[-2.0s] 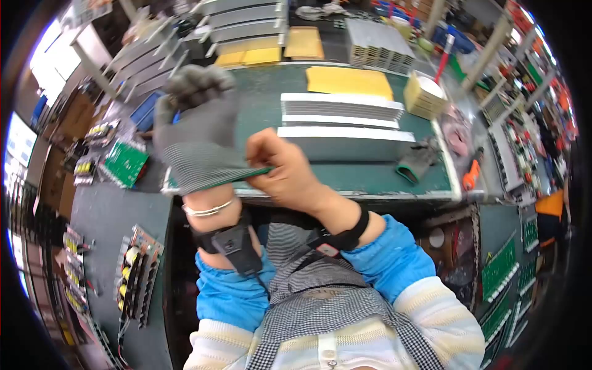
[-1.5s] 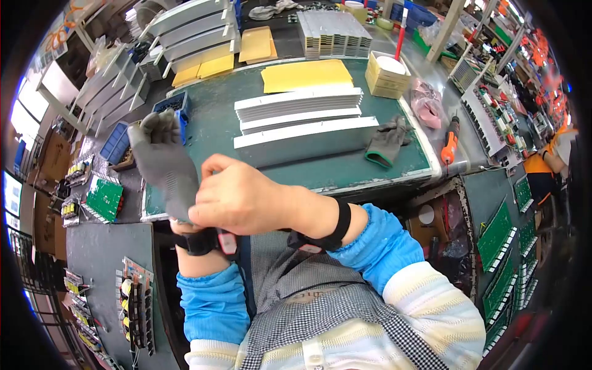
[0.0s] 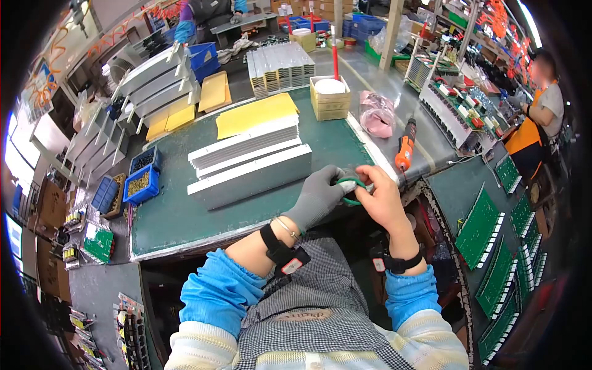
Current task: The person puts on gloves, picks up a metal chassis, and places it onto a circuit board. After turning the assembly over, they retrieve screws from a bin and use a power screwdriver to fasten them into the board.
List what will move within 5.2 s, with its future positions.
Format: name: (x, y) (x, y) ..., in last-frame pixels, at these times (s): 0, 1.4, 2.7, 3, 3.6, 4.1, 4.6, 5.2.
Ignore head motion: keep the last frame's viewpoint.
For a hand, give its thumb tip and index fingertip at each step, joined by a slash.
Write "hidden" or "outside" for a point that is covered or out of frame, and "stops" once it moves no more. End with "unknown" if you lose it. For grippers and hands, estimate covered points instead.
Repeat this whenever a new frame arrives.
left hand: (350, 186)/(343, 182) (360, 179)/(356, 181) (355, 204)/(349, 190) (352, 206)/(342, 193) (338, 172)/(335, 158) (340, 178)/(348, 176) (341, 170)/(345, 169) (365, 190)/(365, 181)
right hand: (360, 187)/(360, 170) (340, 142)/(338, 125) (401, 82)/(370, 80) (394, 82)/(378, 73) (334, 160)/(338, 157) (321, 179)/(316, 153) (317, 152)/(328, 147) (313, 156)/(323, 144)

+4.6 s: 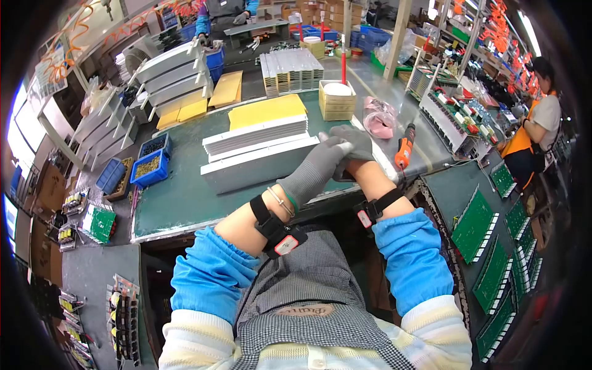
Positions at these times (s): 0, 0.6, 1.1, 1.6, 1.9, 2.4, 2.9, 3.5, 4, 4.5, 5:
finned aluminium heat sink bar: (259, 165) (259, 165) (259, 165) (259, 165) (259, 165) (254, 158) (256, 162) (236, 171) (236, 183) (236, 183) hidden
left hand: (348, 154)/(352, 155) (369, 175)/(368, 167) (367, 169)/(373, 159) (291, 168)/(297, 149) (185, 189)/(174, 176) (189, 157)/(209, 158) (192, 160)/(211, 160) (204, 162)/(206, 162) (127, 242)/(120, 237) (108, 338)/(107, 336) (83, 332)/(81, 329)
right hand: (326, 143)/(335, 140) (323, 144)/(331, 135) (359, 114)/(362, 111) (370, 121)/(360, 120) (342, 126)/(326, 128) (327, 128)/(312, 137) (322, 132)/(313, 142) (300, 147)/(295, 149) (278, 133)/(278, 117) (148, 218)/(142, 213) (118, 282)/(117, 276)

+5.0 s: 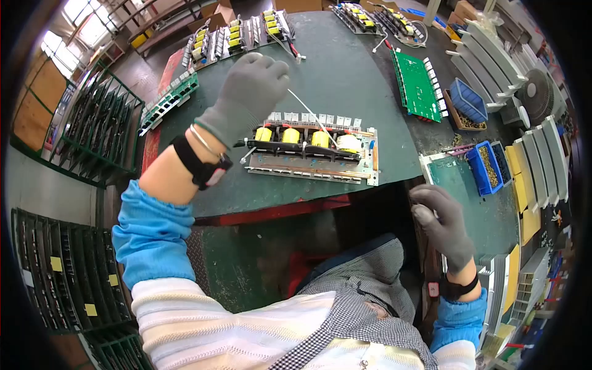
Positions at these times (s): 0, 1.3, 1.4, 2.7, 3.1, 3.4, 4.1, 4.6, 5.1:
green circuit board with yellow transformers and wires: (311, 150) (298, 148) (298, 147) (318, 148) (319, 149) (323, 148) (316, 155) (320, 149) (335, 150)
left hand: (274, 88)/(279, 83) (255, 135)/(250, 146) (254, 136)/(250, 146) (314, 154)/(319, 125) (325, 151)/(332, 133) (331, 160)/(336, 129) (312, 154)/(325, 128) (315, 160)/(316, 131) (340, 157)/(337, 130)
right hand: (416, 211)/(417, 197) (323, 136)/(326, 126) (324, 134)/(326, 124) (395, 189)/(406, 160) (390, 177)/(395, 164) (358, 161)/(362, 133) (353, 157)/(352, 141) (347, 164)/(351, 133) (371, 154)/(370, 135)

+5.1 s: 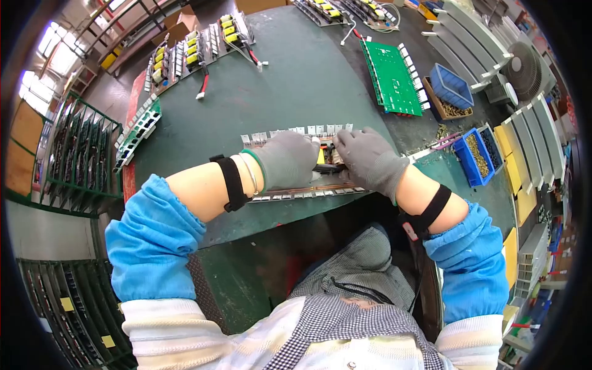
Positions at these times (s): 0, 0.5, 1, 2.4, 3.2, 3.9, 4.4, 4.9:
green circuit board with yellow transformers and wires: (310, 163) (310, 162) (309, 162) (300, 163) (304, 171) (306, 162) (310, 163) (326, 165)
left hand: (313, 177)/(307, 147) (316, 174)/(322, 145) (293, 175)/(295, 134) (264, 185)/(258, 148) (260, 190)/(260, 148) (292, 177)/(292, 149) (294, 177)/(295, 149) (320, 178)/(320, 152)
right hand: (347, 167)/(343, 146) (347, 174)/(336, 141) (343, 174)/(337, 137) (277, 173)/(280, 155) (319, 173)/(316, 129) (317, 174)/(323, 155) (314, 170)/(317, 150) (341, 167)/(340, 145)

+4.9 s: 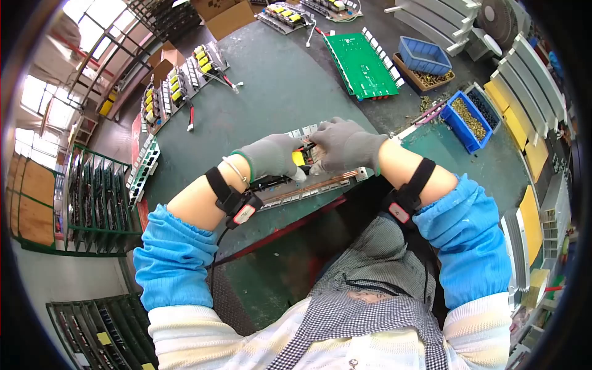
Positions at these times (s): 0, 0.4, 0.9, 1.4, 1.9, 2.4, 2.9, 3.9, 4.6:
green circuit board with yellow transformers and wires: (305, 166) (301, 163) (295, 167) (284, 170) (284, 166) (288, 169) (290, 166) (343, 186) (522, 333)
left hand: (301, 180)/(299, 155) (300, 174)/(296, 152) (283, 186)/(282, 150) (258, 200)/(252, 160) (270, 186)/(258, 156) (265, 192)/(255, 158) (270, 191)/(259, 160) (284, 218)/(272, 174) (495, 340)/(520, 266)
right hand: (319, 165)/(316, 144) (313, 162)/(312, 150) (321, 170)/(315, 140) (292, 188)/(286, 155) (284, 189)/(276, 151) (294, 177)/(283, 139) (313, 177)/(305, 143) (443, 184)/(421, 169) unknown

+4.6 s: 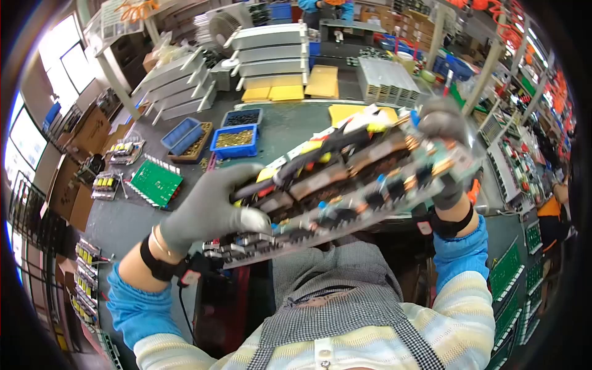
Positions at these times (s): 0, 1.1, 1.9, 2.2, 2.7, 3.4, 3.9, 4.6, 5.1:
green circuit board with yellow transformers and wires: (338, 185) (391, 139) (375, 156) (374, 157) (375, 153) stops
left hand: (271, 235)/(270, 176) (338, 124)/(336, 145) (298, 133)/(289, 123) (310, 189)/(303, 167) (326, 180)/(319, 162) (325, 178)/(316, 166) (329, 175)/(314, 165) (328, 173)/(315, 162) (327, 173)/(317, 159)
right hand: (411, 153)/(423, 128) (427, 128)/(435, 139) (426, 142)/(419, 152) (428, 152)/(420, 154) stops

